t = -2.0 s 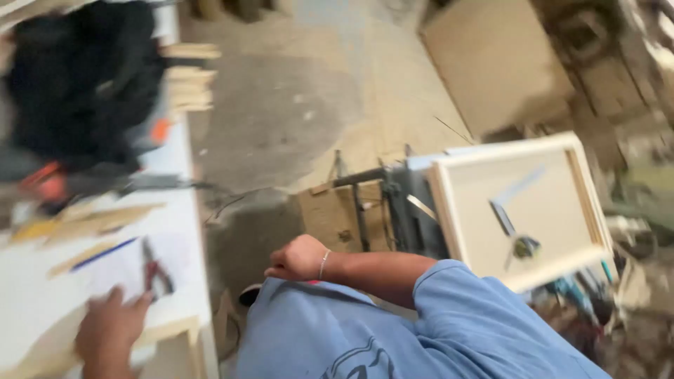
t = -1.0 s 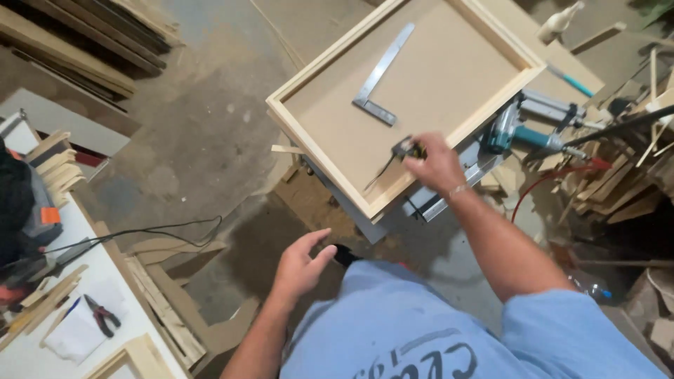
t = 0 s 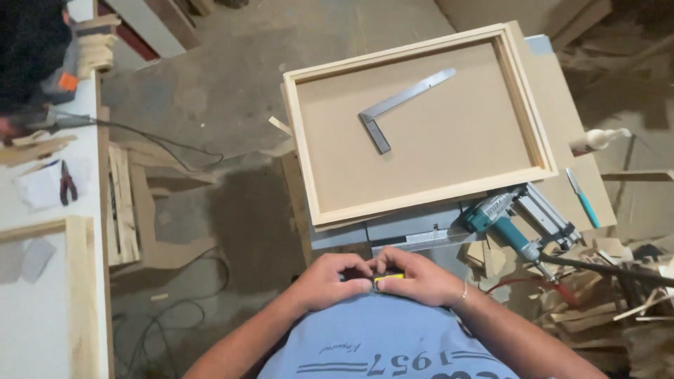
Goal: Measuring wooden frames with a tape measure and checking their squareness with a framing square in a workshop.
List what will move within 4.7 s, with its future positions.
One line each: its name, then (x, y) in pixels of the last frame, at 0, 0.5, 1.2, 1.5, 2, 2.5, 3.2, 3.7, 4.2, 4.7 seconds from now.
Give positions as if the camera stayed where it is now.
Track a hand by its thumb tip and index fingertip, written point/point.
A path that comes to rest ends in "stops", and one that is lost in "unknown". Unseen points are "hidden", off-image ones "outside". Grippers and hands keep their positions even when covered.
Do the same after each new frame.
black and yellow tape measure: (386, 280) (492, 245) (655, 172) (639, 170) (630, 167) (626, 163) (610, 159) (603, 157) (597, 158) (606, 180)
left hand: (367, 285)/(370, 282) (401, 267)/(391, 267) (327, 211)/(325, 213) (328, 209)/(326, 210) (327, 208)/(325, 208) (331, 206)/(327, 208) (323, 209)/(321, 210) (324, 201)/(322, 204) (320, 201)/(317, 203) (338, 205)/(336, 206)
right hand: (377, 287)/(383, 277) (462, 257)/(455, 254) (603, 166)/(599, 171) (589, 162)/(588, 164) (586, 159)/(586, 159) (587, 156)/(586, 157) (585, 154)/(584, 156) (582, 151)/(580, 154) (587, 150)/(583, 154) (582, 172)/(576, 173)

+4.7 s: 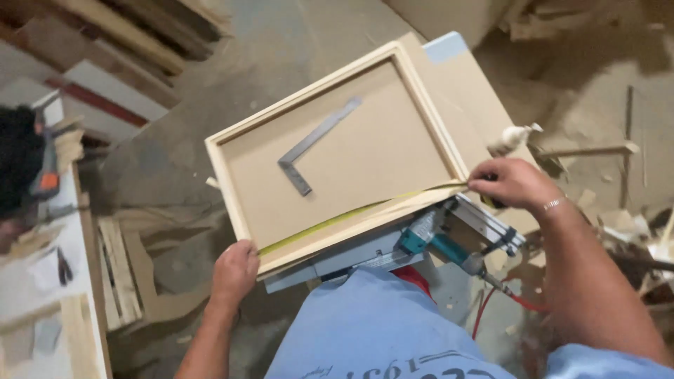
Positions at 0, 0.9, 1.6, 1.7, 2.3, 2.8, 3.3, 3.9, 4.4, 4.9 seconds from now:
black and yellow tape measure: (489, 193) (380, 172) (375, 169) (375, 169) (375, 169) (375, 169) (375, 169) (375, 169) (375, 169) (372, 179)
pale rectangular wooden frame: (337, 158) (337, 158) (319, 168) (320, 166) (326, 155) (336, 154) (334, 158) (339, 151) (339, 153) (292, 129)
left hand: (252, 256)/(251, 256) (268, 274)/(236, 249) (262, 279)/(249, 255) (262, 278)/(249, 254) (257, 280)/(249, 256) (247, 250)/(247, 250) (239, 251)/(243, 251) (241, 251)/(243, 251) (240, 250)/(242, 248) (237, 265)/(242, 263)
right hand: (469, 186)/(469, 186) (359, 175)/(368, 162) (456, 204)/(449, 160) (455, 197)/(447, 159) (451, 197)/(442, 157) (445, 159)/(452, 153) (446, 156)/(453, 155) (449, 156)/(457, 154) (444, 159)/(453, 154) (356, 208)/(358, 184)

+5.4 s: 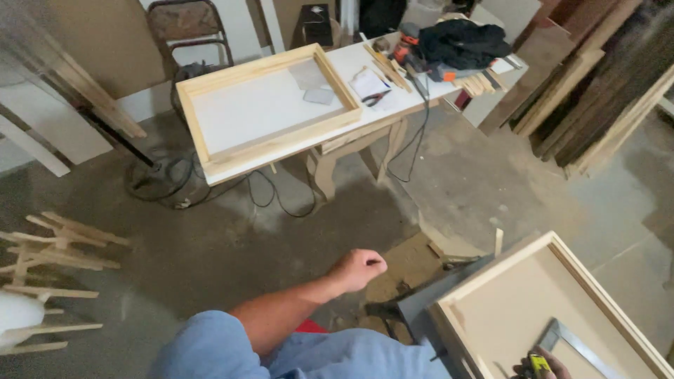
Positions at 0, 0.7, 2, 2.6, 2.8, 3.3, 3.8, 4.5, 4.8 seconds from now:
black and yellow tape measure: (537, 366) (332, 211) (386, 85) (384, 85) (387, 90) (392, 102) (392, 114) stops
left hand: (384, 266)/(383, 271) (300, 198)/(298, 197) (205, 132)/(206, 139) (206, 148)/(206, 153) (211, 150)/(205, 155) (214, 140)/(213, 152) (211, 150)/(211, 161) (216, 143)/(217, 154) (214, 146)/(215, 158)
right hand: (546, 365)/(536, 347) (315, 205)/(312, 189) (382, 93)/(387, 100) (373, 92)/(380, 97) (376, 94)/(383, 96) (373, 87)/(377, 93) stops

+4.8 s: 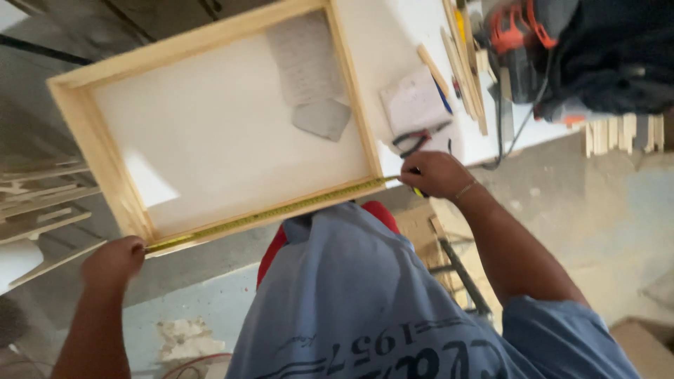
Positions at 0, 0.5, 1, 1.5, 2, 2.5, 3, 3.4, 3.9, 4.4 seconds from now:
black and yellow tape measure: (420, 187) (413, 153) (370, 40) (372, 15) (370, 9) (358, 11) stops
left hand: (136, 247)/(144, 254) (102, 210)/(111, 210) (68, 93)/(78, 95) (68, 93)/(69, 85) (69, 94)/(71, 86) (71, 91)/(63, 96) (99, 79)/(107, 81) (102, 83)/(106, 88) (90, 79)/(99, 83) (78, 77)/(93, 76)
right hand: (401, 177)/(406, 179) (398, 140)/(403, 142) (365, 19)/(380, 25) outside/(368, 5) outside outside/(363, 6) (358, 3)/(368, 8) (336, 1)/(352, 12) (341, 0)/outside outside/(353, 4)

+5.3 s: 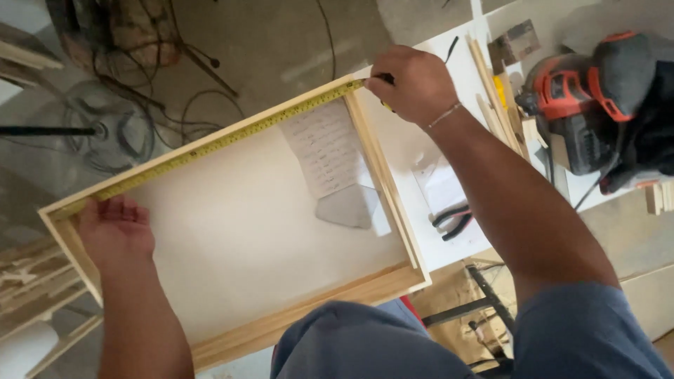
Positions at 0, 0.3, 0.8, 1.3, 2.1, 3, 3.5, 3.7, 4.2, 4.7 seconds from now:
black and yellow tape measure: (388, 93) (387, 91) (388, 84) (386, 83) (485, 363) (420, 369) (436, 363) (436, 361) (434, 353) (431, 348)
left hand: (93, 201)/(105, 199) (84, 200)/(100, 196) (82, 195)/(96, 192) (81, 196)/(91, 194) (257, 172)/(265, 179) (365, 147)/(364, 157) (386, 200)/(382, 207) (401, 234)/(398, 240) (411, 270)/(409, 271) (412, 270)/(407, 274)
right hand: (370, 79)/(379, 85) (371, 80)/(379, 85) (374, 78)/(379, 83) (370, 78)/(378, 83) (463, 320)/(465, 326) (421, 341)/(417, 340) (437, 331)/(433, 331) (437, 329)/(434, 330) (433, 324)/(433, 321) (433, 321)/(433, 319)

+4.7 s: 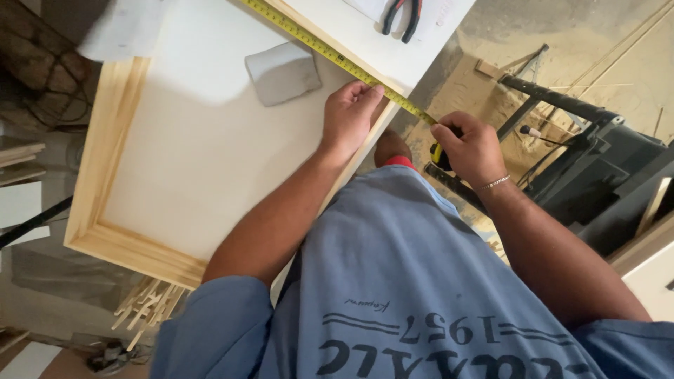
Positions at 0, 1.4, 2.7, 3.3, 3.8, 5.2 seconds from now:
black and yellow tape measure: (442, 154) (443, 154) (434, 26) (471, 54) (419, 48) (450, 194)
handwritten paper sheet: (124, 26) (282, 77) (298, 123) outside (394, 1) (394, 3)
red and black pliers: (404, 13) (404, 13) (404, 13) outside (397, 1) (380, 7)
left hand: (379, 93)/(380, 101) (331, 92)/(318, 85) (294, 106)/(289, 95) outside outside outside/(174, 17)
right hand: (434, 130)/(435, 129) (434, 130)/(436, 128) (412, 10)/(423, 19) outside/(471, 6) (405, 7)/(415, 8) (439, 158)/(437, 173)

